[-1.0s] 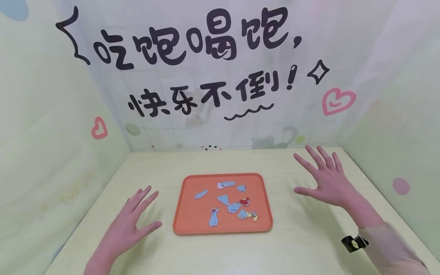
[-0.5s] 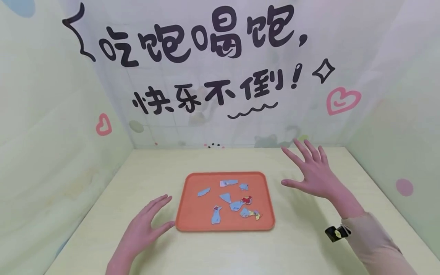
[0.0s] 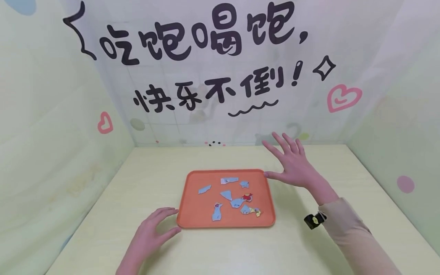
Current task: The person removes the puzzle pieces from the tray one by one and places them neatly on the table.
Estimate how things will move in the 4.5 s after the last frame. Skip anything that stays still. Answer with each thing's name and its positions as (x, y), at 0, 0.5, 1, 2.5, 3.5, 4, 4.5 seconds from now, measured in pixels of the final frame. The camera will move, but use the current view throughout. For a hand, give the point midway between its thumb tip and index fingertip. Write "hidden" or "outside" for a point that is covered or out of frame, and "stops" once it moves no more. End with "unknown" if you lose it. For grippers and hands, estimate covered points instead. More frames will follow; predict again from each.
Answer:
left hand: (173, 219) (184, 225) stops

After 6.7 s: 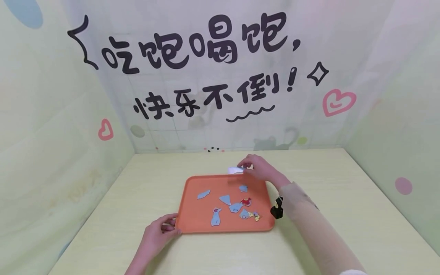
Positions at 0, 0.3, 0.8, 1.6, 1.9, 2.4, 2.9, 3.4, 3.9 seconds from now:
rectangular light blue puzzle piece with pink end: (236, 170) (243, 161) (255, 148) (272, 152) (275, 161) (276, 169) (276, 176) stops
right hand: (233, 168) (240, 161) (252, 148) (269, 153) (270, 160) (273, 169) (273, 174) stops

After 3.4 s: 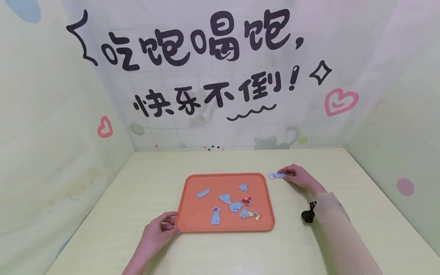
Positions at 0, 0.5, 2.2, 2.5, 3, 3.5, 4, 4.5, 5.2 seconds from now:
right hand: (273, 175) (274, 175) (252, 158) (245, 159) (236, 167) (232, 177) (233, 184) (235, 187) (236, 188)

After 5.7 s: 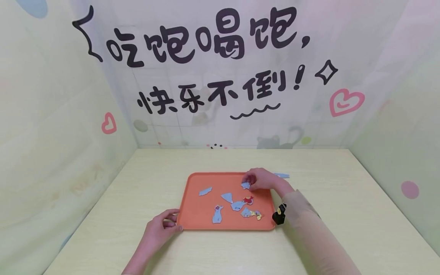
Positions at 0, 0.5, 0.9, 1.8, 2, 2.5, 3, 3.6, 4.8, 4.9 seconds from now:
small star-shaped light blue puzzle piece: (245, 185) (246, 181) (250, 172) (270, 152) (276, 149) (289, 144) (298, 151) (299, 163) (297, 175) (297, 176)
right hand: (238, 185) (239, 182) (243, 172) (262, 153) (269, 150) (281, 146) (289, 152) (290, 164) (289, 175) (289, 176)

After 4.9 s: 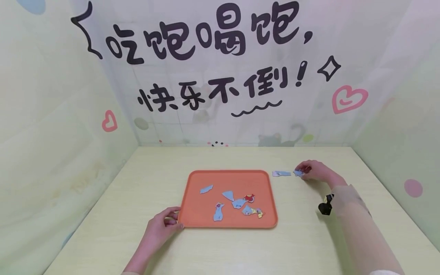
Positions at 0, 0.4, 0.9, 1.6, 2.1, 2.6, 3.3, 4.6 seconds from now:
right hand: (290, 174) (290, 173) (290, 173) (290, 172) (286, 161) (272, 150) (240, 148) (196, 166)

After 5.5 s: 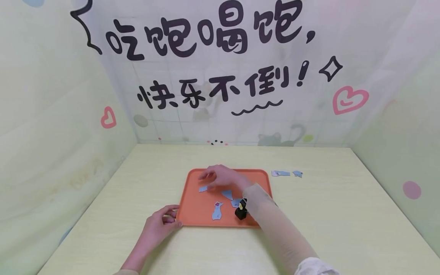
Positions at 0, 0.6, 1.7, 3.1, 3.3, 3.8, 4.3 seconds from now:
narrow leaf-shaped light blue puzzle piece: (204, 188) (205, 187) (206, 187) (224, 156) (230, 152) (253, 143) (277, 143)
right hand: (196, 183) (199, 188) (201, 186) (218, 156) (224, 152) (246, 144) (271, 144)

